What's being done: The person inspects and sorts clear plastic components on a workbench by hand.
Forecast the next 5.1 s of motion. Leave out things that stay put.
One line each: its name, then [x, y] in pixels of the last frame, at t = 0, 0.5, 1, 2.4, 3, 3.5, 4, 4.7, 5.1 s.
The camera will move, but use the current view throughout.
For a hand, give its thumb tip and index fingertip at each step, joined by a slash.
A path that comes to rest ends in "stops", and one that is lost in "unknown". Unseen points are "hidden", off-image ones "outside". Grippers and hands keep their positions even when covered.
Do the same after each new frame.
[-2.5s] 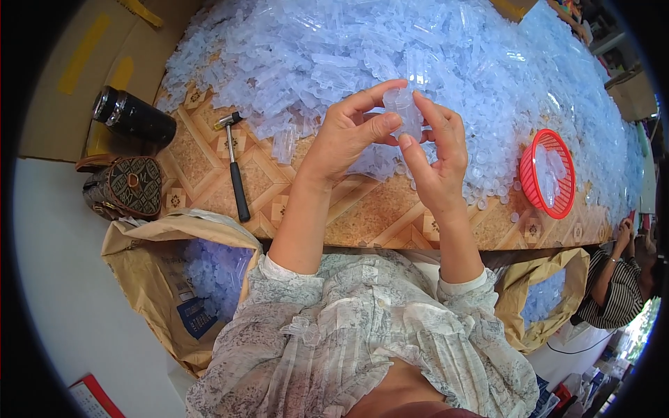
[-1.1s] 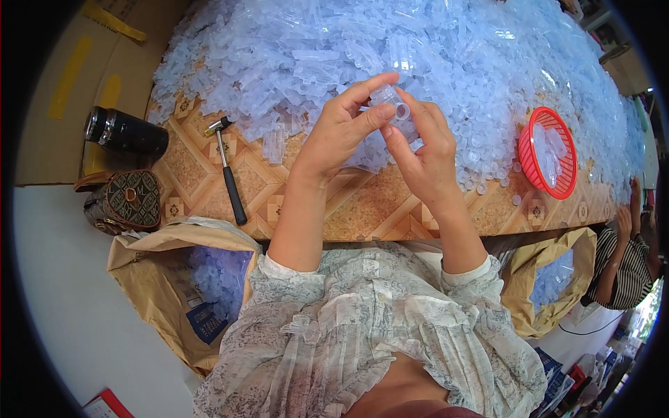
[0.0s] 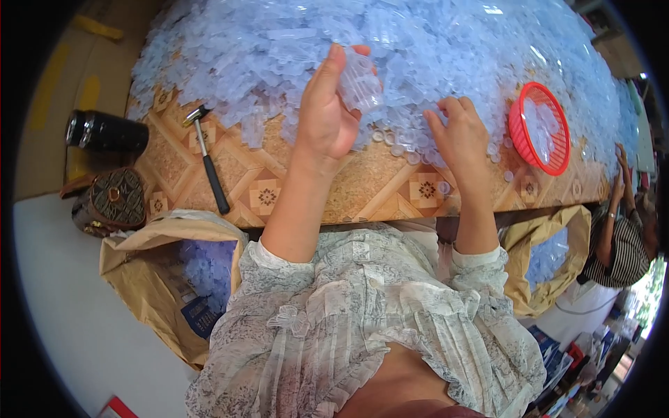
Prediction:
clear plastic housing: [360, 82] [368, 96] [371, 102] [387, 116] hidden hidden hidden hidden hidden
small round plastic cap: hidden [404, 92] [378, 91] hidden hidden hidden hidden hidden hidden
clear plastic half shell: hidden hidden hidden hidden hidden [317, 118] [289, 71] [292, 68] [302, 64]
left hand: [326, 47]/[360, 51] [343, 52]/[369, 66] [352, 60]/[376, 75] [386, 88]/[386, 93] [207, 192]/[183, 183] [314, 135]/[309, 112] [303, 71]/[303, 63] [266, 59]/[293, 50] [271, 58]/[310, 46]
right hand: [434, 112]/[442, 108] [412, 94]/[404, 80] [388, 86]/[382, 80] [432, 57]/[386, 67] [362, 101]/[362, 90] [362, 125]/[356, 96] [367, 111]/[362, 90] [395, 145]/[389, 130] [394, 137]/[389, 126]

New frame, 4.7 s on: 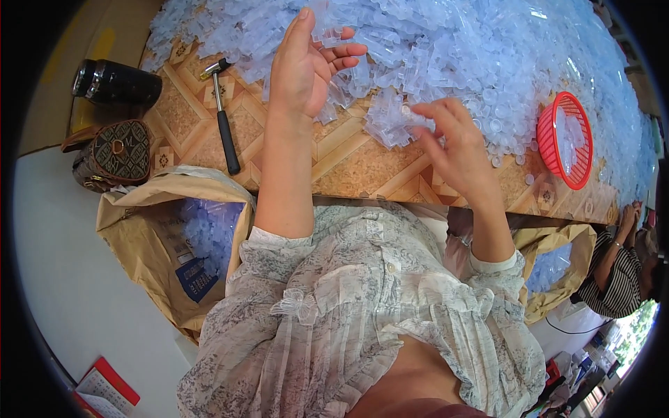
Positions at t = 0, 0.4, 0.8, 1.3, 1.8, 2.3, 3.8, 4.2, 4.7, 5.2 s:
clear plastic half shell: [328, 29] [341, 27] [376, 37] [391, 42] [400, 44] [384, 44] hidden hidden hidden hidden
clear plastic housing: hidden hidden hidden [424, 56] [431, 46] [451, 46] [407, 70] [442, 51] [437, 39] [443, 35]
clear plastic half shell: hidden hidden hidden hidden hidden hidden hidden outside [406, 25] [413, 23]
left hand: [302, 16]/[331, 12] [308, 15]/[350, 11] [350, 21]/[384, 24] [372, 27]/[394, 24] [403, 60]/[396, 30] [399, 45]/[383, 32] outside [384, 4]/outside [413, 33]/[410, 4] [419, 32]/[409, 1]
right hand: [426, 127]/[422, 109] [427, 118]/[423, 106] [453, 83]/[448, 74] [438, 54]/[436, 40] [420, 56]/[434, 26] [448, 52]/[455, 25] [415, 72]/[402, 53] [450, 56]/[440, 35] [440, 55]/[445, 25] [442, 51]/[457, 25]

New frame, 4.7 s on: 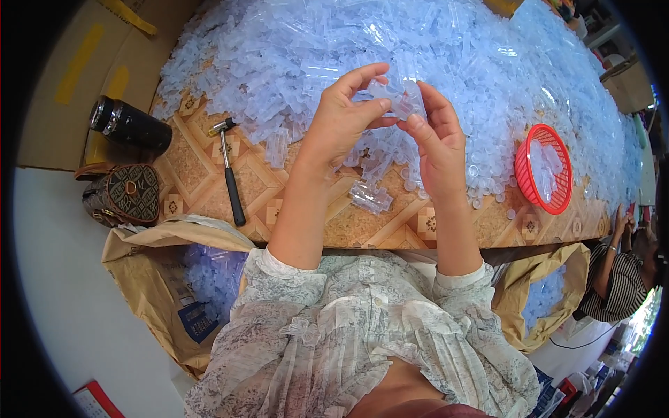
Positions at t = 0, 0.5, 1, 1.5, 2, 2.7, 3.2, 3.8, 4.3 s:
clear plastic housing: [411, 101] [416, 97] [410, 98] [411, 105] [416, 108] [406, 126] [394, 116] [409, 127] [404, 134]
left hand: [390, 99]/[388, 71] [395, 98]/[387, 68] [397, 97]/[400, 71] [401, 105]/[405, 79] [410, 112]/[411, 85] [409, 112]/[416, 97] [373, 84]/[396, 89] [397, 97]/[409, 101] [390, 99]/[401, 107]
right hand: [413, 117]/[418, 86] [415, 112]/[428, 85] [413, 119]/[421, 88] [412, 132]/[424, 96] [418, 133]/[430, 97] [395, 146]/[415, 112] [477, 157]/[486, 148] [424, 115]/[425, 102] [417, 129]/[418, 115]

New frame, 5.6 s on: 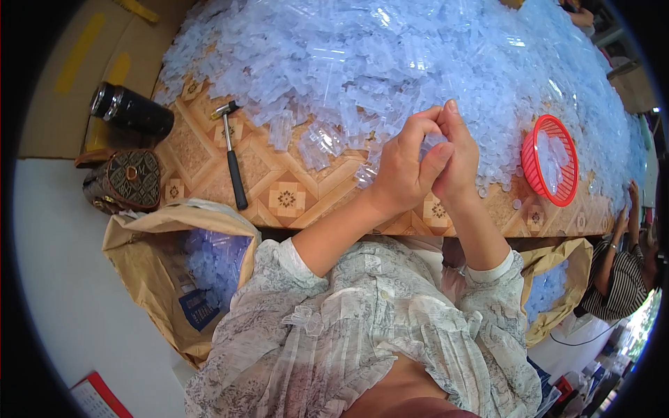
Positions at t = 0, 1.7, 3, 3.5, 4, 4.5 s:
clear plastic housing: [432, 144] [435, 204] hidden hidden hidden hidden
clear plastic half shell: hidden hidden [369, 114] [399, 101] [405, 98] [402, 91]
left hand: [449, 150]/[437, 133] [364, 89]/[354, 81] [374, 112]/[378, 104] [387, 87]/[407, 85] [394, 85]/[401, 73] [388, 83]/[394, 66]
right hand: [455, 106]/[417, 118] [440, 163]/[419, 189] [399, 167]/[408, 146] [477, 121]/[486, 112] [449, 98]/[470, 76] [423, 115]/[445, 79]

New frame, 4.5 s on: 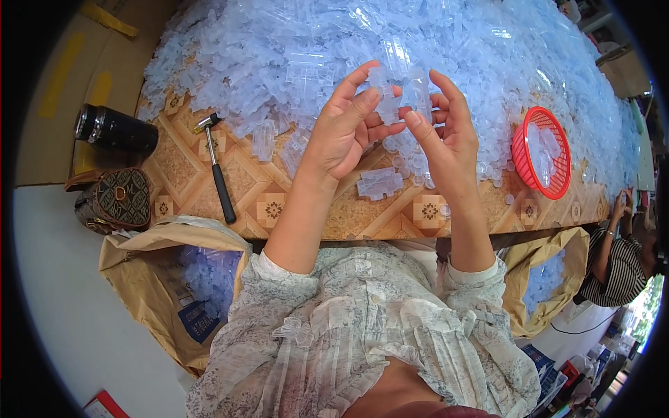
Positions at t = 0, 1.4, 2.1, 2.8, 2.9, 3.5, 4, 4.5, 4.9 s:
clear plastic housing: [416, 96] [441, 113] [407, 82] [396, 86] [400, 86] [405, 97] [407, 103] [409, 97] [400, 94]
left hand: [369, 87]/[376, 68] [409, 66]/[379, 34] [396, 82]/[392, 57] [385, 91]/[383, 62] [386, 89]/[384, 61] [394, 92]/[392, 69] [396, 90]/[391, 74] [400, 95]/[398, 74] [387, 91]/[393, 71]
right hand: [408, 118]/[430, 78] [435, 123]/[453, 95] [405, 104]/[419, 72] [395, 114]/[411, 72] [397, 115]/[413, 74] [404, 124]/[418, 84] [399, 120]/[417, 80] [405, 116]/[420, 81] [404, 113]/[415, 84]

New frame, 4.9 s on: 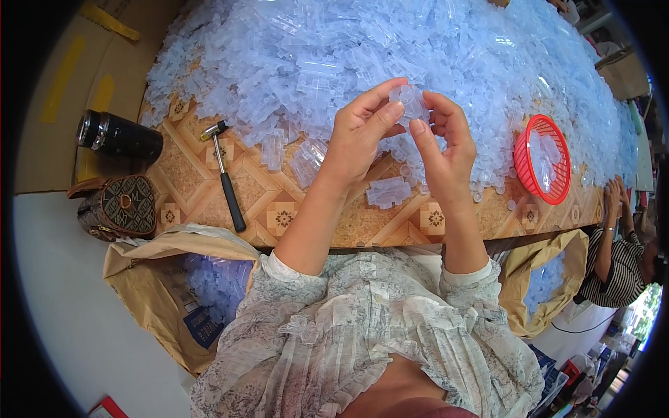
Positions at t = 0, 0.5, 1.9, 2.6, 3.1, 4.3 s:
clear plastic housing: [410, 106] [423, 117] [432, 126] [416, 125] [393, 108] [395, 122]
left hand: [398, 104]/[403, 82] [411, 115]/[417, 90] [428, 127]/[423, 96] [412, 115]/[414, 97] [365, 81]/[396, 83] [380, 94]/[393, 100]
right hand: [414, 124]/[424, 96] [426, 134]/[434, 101] [423, 140]/[442, 104] [413, 147]/[429, 121] [465, 121]/[472, 111] [411, 114]/[411, 110]

